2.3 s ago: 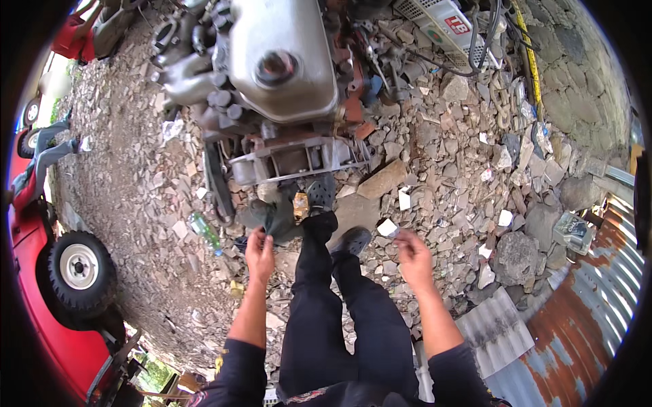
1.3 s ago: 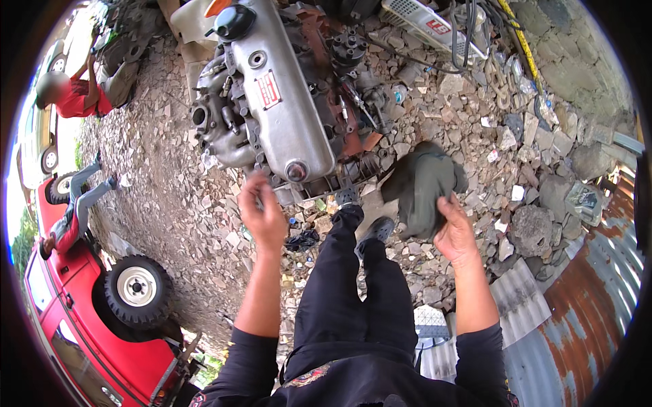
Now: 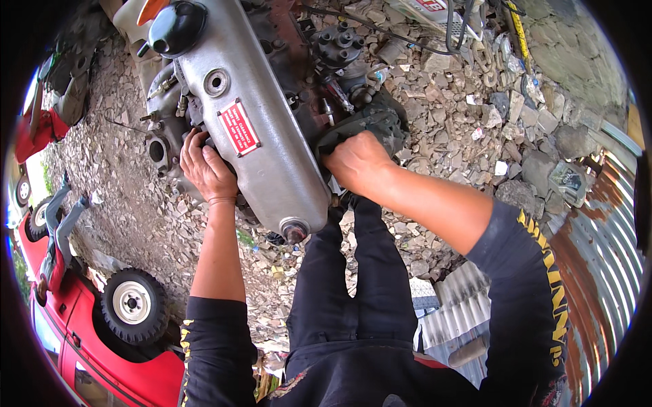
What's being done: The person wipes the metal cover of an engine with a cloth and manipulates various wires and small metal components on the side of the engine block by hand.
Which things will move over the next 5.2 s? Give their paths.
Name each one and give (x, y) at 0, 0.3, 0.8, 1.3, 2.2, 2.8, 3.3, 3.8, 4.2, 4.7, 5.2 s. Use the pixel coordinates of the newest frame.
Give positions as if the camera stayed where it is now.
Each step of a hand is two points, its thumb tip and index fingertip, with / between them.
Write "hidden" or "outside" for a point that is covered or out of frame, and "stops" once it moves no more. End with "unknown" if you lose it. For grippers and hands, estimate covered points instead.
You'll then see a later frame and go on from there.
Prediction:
dark green cloth: (371, 126) (376, 120) (372, 127) (372, 125) (377, 129) (382, 124) (377, 143) (378, 127) (370, 143) (366, 150) (368, 141)
left hand: (208, 146)/(203, 133) (208, 146)/(203, 132) (209, 147)/(204, 133) (208, 146)/(202, 133) (204, 149)/(195, 134) (204, 149)/(195, 135) (199, 152)/(191, 136) (201, 152)/(193, 136) (201, 153)/(192, 138) (200, 152)/(190, 137) (197, 158)/(182, 139)
right hand: (344, 167)/(340, 167) (331, 166)/(332, 163) (342, 175)/(324, 170) (339, 169)/(335, 165) (341, 175)/(340, 174) (320, 164)/(325, 168) (374, 181)/(351, 167) (332, 175)/(331, 172) (348, 195)/(338, 187) (351, 205)/(346, 200) (343, 184)/(337, 179)

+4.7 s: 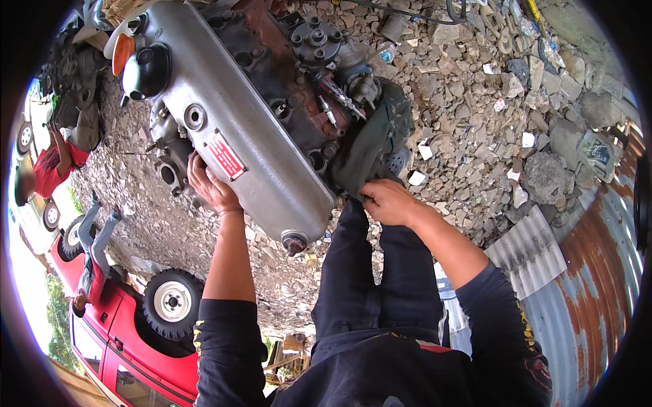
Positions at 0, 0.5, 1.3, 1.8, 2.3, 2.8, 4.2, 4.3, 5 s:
dark green cloth: (374, 140) (373, 131) (372, 135) (404, 136) (408, 125) hidden hidden hidden hidden
spark plug: (327, 110) (327, 110) (327, 110) (327, 110) (327, 110) (328, 105) (322, 159) stops
right hand: (363, 199)/(358, 194) (352, 180)/(346, 174) (360, 189)/(353, 184) (433, 152)/(430, 150) (422, 141)/(423, 129) (340, 119)/(346, 113) (344, 155)/(342, 149) (333, 154)/(331, 148) (338, 158)/(337, 154)

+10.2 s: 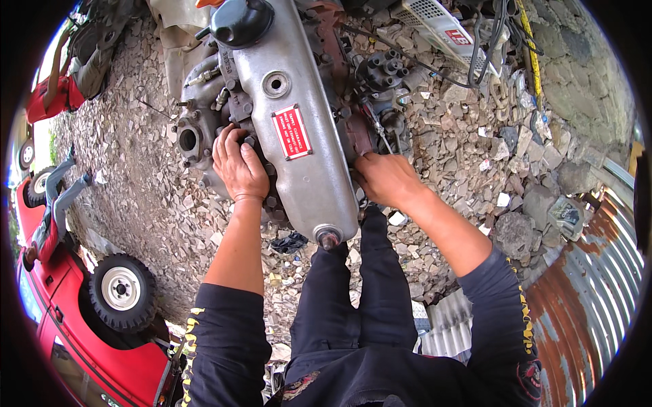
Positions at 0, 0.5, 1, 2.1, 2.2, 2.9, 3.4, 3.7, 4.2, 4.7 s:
metal spark plug socket: hidden hidden hidden hidden hidden hidden (229, 135) (225, 134) (349, 151) (373, 168)
right hand: (368, 175)/(364, 169) (362, 176)/(365, 167) (356, 174)/(360, 166) (355, 177)/(359, 166) (355, 177)/(359, 166) (354, 179)/(363, 174) (422, 198)/(427, 196) (406, 202)/(411, 199) (375, 164)/(357, 163) (384, 176)/(384, 159)

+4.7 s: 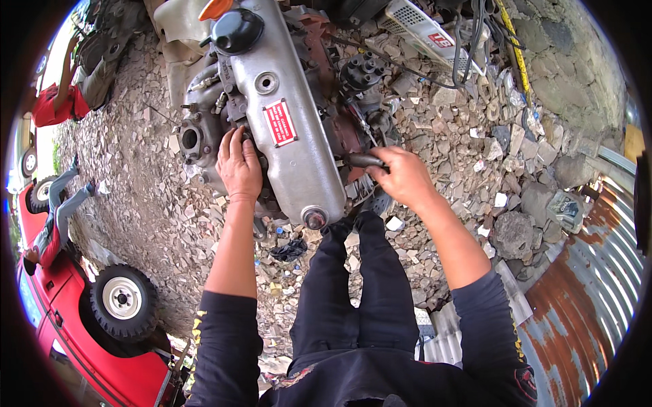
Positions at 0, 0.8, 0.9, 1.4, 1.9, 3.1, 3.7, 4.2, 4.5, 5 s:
metal spark plug socket: (361, 160) (345, 161) (342, 163) (348, 160) (349, 161) (350, 160) (350, 164) (347, 162) (346, 161) (345, 157)
right hand: (371, 167)/(371, 151) (354, 171)/(353, 164) (352, 172)/(352, 165) (352, 173)/(362, 166) (352, 166)/(360, 159) (354, 166)/(359, 154) (356, 172)/(358, 156) (358, 173)/(359, 161) stops

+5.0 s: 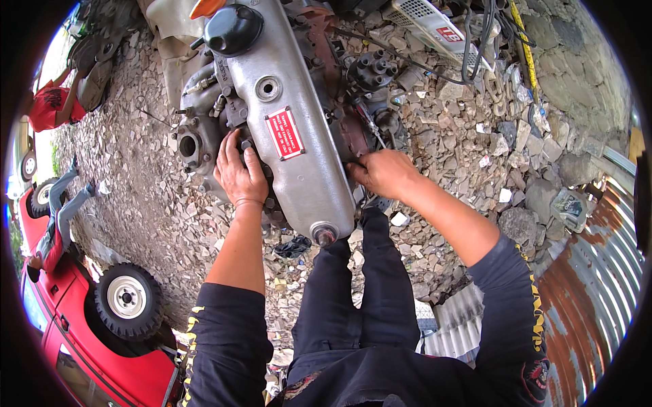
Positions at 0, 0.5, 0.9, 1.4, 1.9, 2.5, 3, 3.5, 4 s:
dark-handled socket driver: (366, 114) (366, 114) (366, 114) (366, 114) (367, 118) (389, 176) (390, 169) (386, 171) (390, 163)
right hand: (362, 177)/(368, 168) (361, 177)/(365, 164) (362, 176)/(366, 168) (380, 173)/(365, 158) (370, 129)/(376, 110) (397, 188)/(395, 165) (396, 181)/(393, 158) (392, 183)/(389, 161) (397, 173)/(393, 152)

